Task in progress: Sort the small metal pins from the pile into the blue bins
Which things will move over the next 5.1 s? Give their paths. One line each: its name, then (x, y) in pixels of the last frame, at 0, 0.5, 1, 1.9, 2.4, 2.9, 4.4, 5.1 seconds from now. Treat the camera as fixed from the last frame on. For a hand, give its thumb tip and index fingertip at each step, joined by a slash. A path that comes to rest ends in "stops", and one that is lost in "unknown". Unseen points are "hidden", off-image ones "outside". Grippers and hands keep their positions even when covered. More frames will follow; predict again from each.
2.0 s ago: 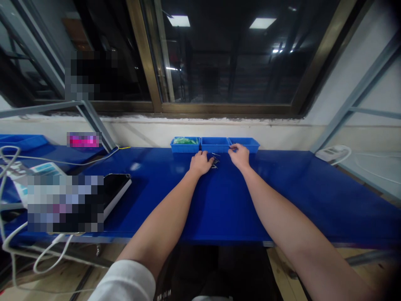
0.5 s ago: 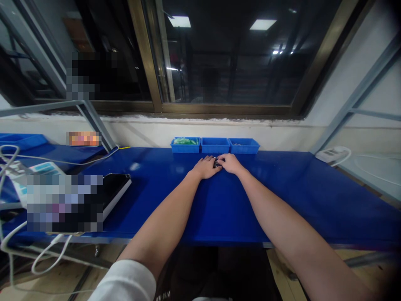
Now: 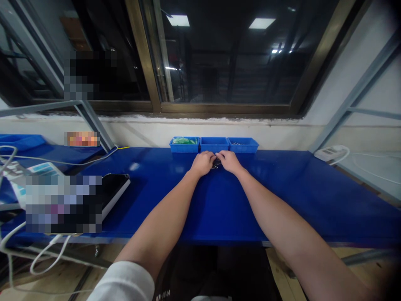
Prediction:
small metal pin: hidden hidden hidden hidden (215, 161) (215, 153) hidden hidden
left hand: (215, 157)/(215, 159) (216, 156)/(214, 156) (217, 159)/(211, 154) (221, 168)/(213, 157) (220, 168)/(213, 158) (214, 156)/(216, 153) (221, 168)/(212, 157) (220, 166)/(216, 156)
right hand: (217, 154)/(218, 160) (221, 149)/(222, 154) (230, 152)/(235, 141) (215, 161)/(215, 162) (215, 161)/(214, 162) (216, 151)/(217, 158) (218, 157)/(218, 153) (216, 157)/(214, 158)

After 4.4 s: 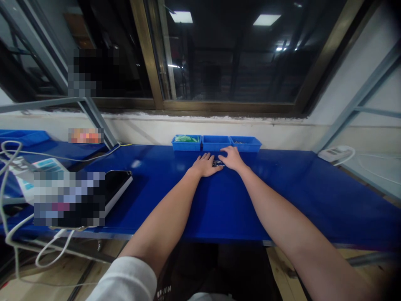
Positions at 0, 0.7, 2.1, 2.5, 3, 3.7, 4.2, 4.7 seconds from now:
small metal pin: hidden (217, 155) (236, 143) hidden hidden hidden hidden hidden
small metal pin: hidden hidden hidden hidden (217, 161) (218, 153) (217, 153) (233, 144)
left hand: (224, 167)/(215, 156) (223, 164)/(218, 154) (214, 156)/(211, 152) (221, 164)/(213, 154) unknown
right hand: (220, 156)/(220, 152) (218, 155)/(217, 156) (234, 148)/(237, 141) (229, 152)/(233, 142) (218, 161)/(217, 161) (220, 152)/(221, 159) (219, 152)/(220, 155) (234, 148)/(231, 149)

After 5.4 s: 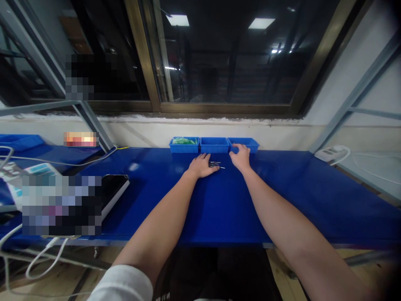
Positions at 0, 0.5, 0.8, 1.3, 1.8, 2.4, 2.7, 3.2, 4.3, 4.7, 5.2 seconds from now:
small metal pin: hidden hidden (218, 161) (217, 157) (218, 157) (234, 144) hidden hidden hidden hidden hidden
small metal pin: hidden hidden hidden hidden hidden hidden hidden (218, 163) (223, 148) hidden hidden
left hand: (219, 167)/(210, 154) (221, 169)/(211, 158) (219, 164)/(213, 158) (213, 157)/(212, 160) (215, 158)/(215, 161) (208, 156)/(209, 154) (210, 157)/(210, 155) (207, 157)/(209, 159) (209, 156)/(210, 154) (207, 158)/(209, 155) (213, 164)/(214, 166)
right hand: (231, 153)/(231, 147) (219, 162)/(217, 162) (218, 160)/(217, 162) (219, 154)/(220, 159) (221, 154)/(221, 158) (233, 150)/(235, 143) (227, 154)/(226, 149) (219, 163)/(218, 163) (223, 151)/(221, 148) (223, 153)/(223, 147) (219, 161)/(217, 162)

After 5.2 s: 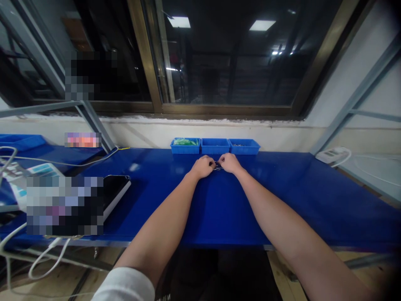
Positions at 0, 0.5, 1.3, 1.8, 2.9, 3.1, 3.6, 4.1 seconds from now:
small metal pin: hidden hidden hidden hidden (217, 158) (219, 158) (233, 145) hidden
left hand: (214, 166)/(215, 167) (212, 158)/(214, 158) (209, 158)/(210, 155) (223, 172)/(218, 161) (212, 159)/(214, 160) (215, 159)/(215, 159) (215, 160)/(214, 156) (224, 172)/(214, 159)
right hand: (220, 162)/(218, 163) (217, 158)/(216, 160) (228, 153)/(232, 144) (218, 163)/(215, 162) (219, 154)/(221, 158) (222, 153)/(223, 157) (229, 154)/(235, 142) (217, 166)/(215, 165)

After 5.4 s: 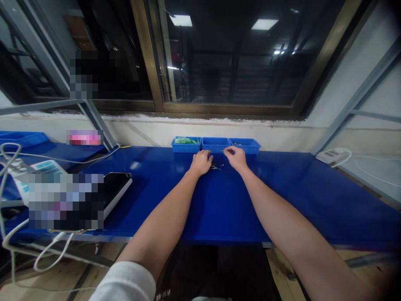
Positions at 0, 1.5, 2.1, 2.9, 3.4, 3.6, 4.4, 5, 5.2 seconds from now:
small metal pin: hidden (221, 165) (215, 157) (236, 146) hidden hidden hidden hidden hidden
small metal pin: hidden hidden hidden hidden hidden hidden (220, 155) (219, 156) (230, 149)
left hand: (212, 156)/(212, 153) (222, 169)/(213, 158) (212, 153)/(212, 159) (210, 154)/(209, 151) (208, 156)/(206, 157) (207, 159)/(205, 160) (219, 163)/(215, 161) (217, 157)/(217, 157) (216, 155)/(212, 152)
right hand: (225, 151)/(223, 151) (220, 165)/(223, 165) (216, 157)/(218, 159) (235, 150)/(235, 145) (231, 154)/(234, 143) (219, 163)/(220, 160) (224, 157)/(223, 158) (221, 155)/(223, 156) (229, 151)/(229, 149)

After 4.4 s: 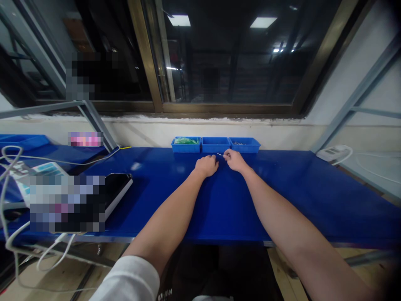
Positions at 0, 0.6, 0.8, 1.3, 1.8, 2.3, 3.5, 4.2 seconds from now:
small metal pin: (221, 155) (220, 156) (230, 148) hidden hidden hidden hidden hidden
small metal pin: hidden hidden hidden hidden hidden (218, 162) (233, 147) hidden
left hand: (219, 163)/(215, 160) (217, 156)/(217, 156) (216, 154)/(212, 152) (213, 156)/(208, 158) (208, 160)/(205, 161) (214, 167)/(214, 159) (210, 154)/(210, 151) (222, 167)/(215, 157)
right hand: (224, 156)/(223, 158) (221, 155)/(223, 155) (229, 150)/(229, 148) (229, 155)/(232, 141) (219, 162)/(214, 160) (220, 162)/(220, 164) (232, 150)/(231, 147) (222, 159)/(219, 154)

